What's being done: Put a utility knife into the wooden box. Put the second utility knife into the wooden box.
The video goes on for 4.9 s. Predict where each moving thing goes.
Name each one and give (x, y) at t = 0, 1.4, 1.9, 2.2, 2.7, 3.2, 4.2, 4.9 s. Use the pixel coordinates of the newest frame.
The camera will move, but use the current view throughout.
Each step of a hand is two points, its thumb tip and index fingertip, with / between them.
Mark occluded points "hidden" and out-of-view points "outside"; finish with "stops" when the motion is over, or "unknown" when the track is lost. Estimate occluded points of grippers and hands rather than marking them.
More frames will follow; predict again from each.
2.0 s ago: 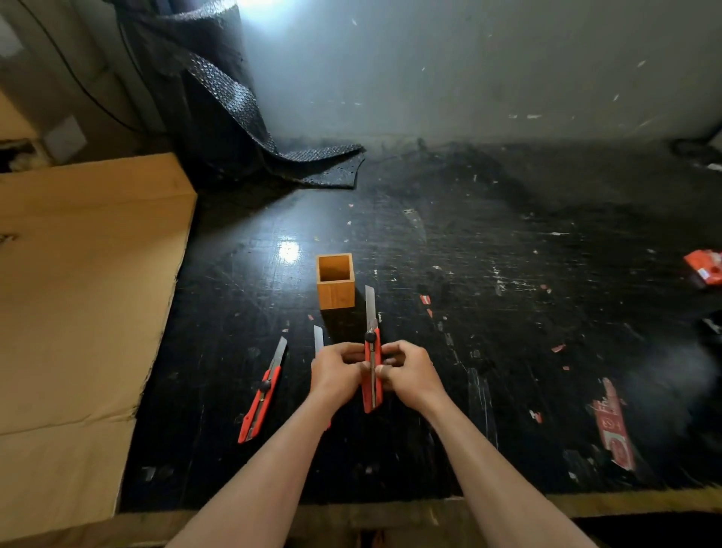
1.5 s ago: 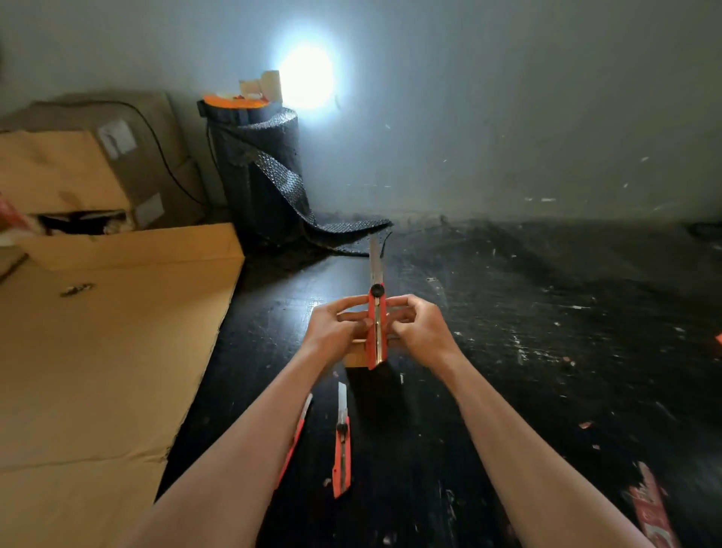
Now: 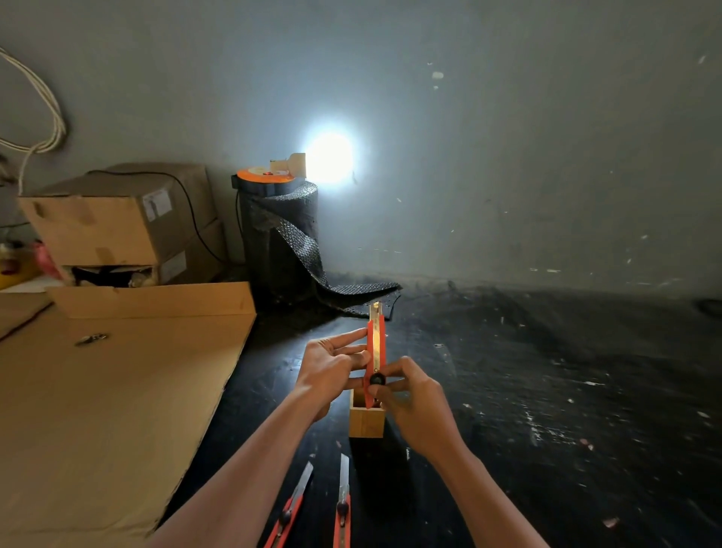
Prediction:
red utility knife: (376, 354) (375, 349) (377, 354) (376, 368) (374, 387) (375, 388) (375, 388) hidden
red utility knife: (342, 522) (342, 522) (342, 522) (342, 522) (342, 522) (342, 522) (351, 512) (377, 384)
left hand: (367, 358)/(371, 333) (368, 351)/(367, 325) (363, 360)/(359, 347) (373, 398)/(349, 363) (363, 404)/(352, 375) (357, 413)/(344, 388) (342, 521)/(351, 499) (365, 397)/(374, 363)
right hand: (370, 387)/(374, 375) (371, 374)/(380, 365) (378, 347)/(380, 341) (378, 360)/(379, 357) (382, 375)/(379, 374) (382, 394)/(385, 386) (354, 529)/(354, 509) (384, 366)/(382, 343)

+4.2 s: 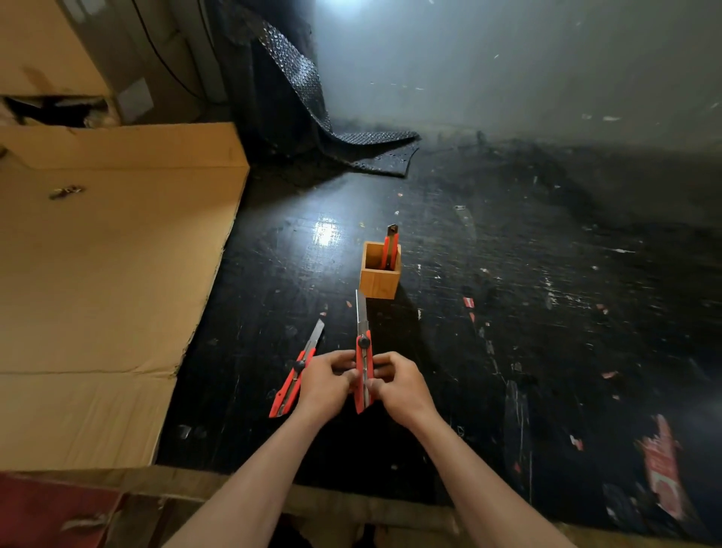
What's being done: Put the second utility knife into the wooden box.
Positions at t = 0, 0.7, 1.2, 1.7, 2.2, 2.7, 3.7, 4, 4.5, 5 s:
red utility knife: (363, 365) (399, 246) (399, 237) (408, 233) (411, 222) (406, 220) (406, 210) (401, 211) (400, 219) (386, 238)
left hand: (355, 373)/(364, 355) (385, 262)/(397, 221) (386, 249)/(395, 208) (394, 246)/(407, 208) (408, 221)/(415, 186) (394, 219)/(397, 184) (394, 207)/(396, 172) (390, 209)/(393, 174) (374, 223)/(377, 200) (378, 263)/(363, 237)
right hand: (367, 379)/(367, 363) (411, 225)/(410, 195) (403, 231)/(398, 212) (413, 248)/(410, 235) (419, 239)/(411, 225) (407, 260)/(405, 242) (411, 251)/(405, 230) (399, 251)/(411, 236) (405, 199)/(407, 180) (390, 218)/(391, 214)

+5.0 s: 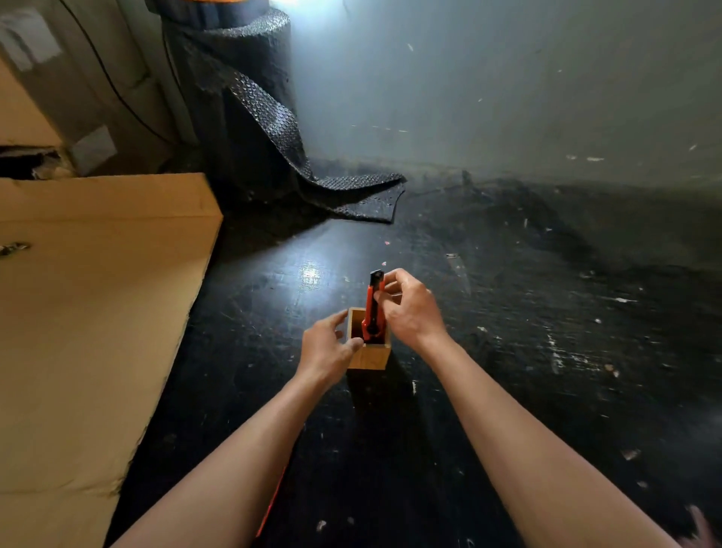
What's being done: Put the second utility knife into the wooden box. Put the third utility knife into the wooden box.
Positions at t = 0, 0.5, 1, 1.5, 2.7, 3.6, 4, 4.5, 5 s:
red utility knife: (373, 308) (361, 323) stops
red utility knife: (273, 497) (273, 497) (273, 497) (263, 490) (389, 370) (412, 304) (417, 303) (420, 303) (413, 301)
left hand: (365, 340)/(347, 306) (353, 343)/(350, 316) (328, 367)/(319, 344) (261, 476)/(259, 446) (371, 375)/(383, 326) (387, 311)/(395, 257) (394, 304)/(399, 252) stops
right hand: (378, 290)/(379, 285) (369, 302)/(365, 302) (356, 325)/(355, 317) (294, 455)/(295, 448) (398, 362)/(395, 322) (414, 343)/(407, 326) (409, 342)/(412, 318) (409, 343)/(408, 313) (407, 342)/(404, 316)

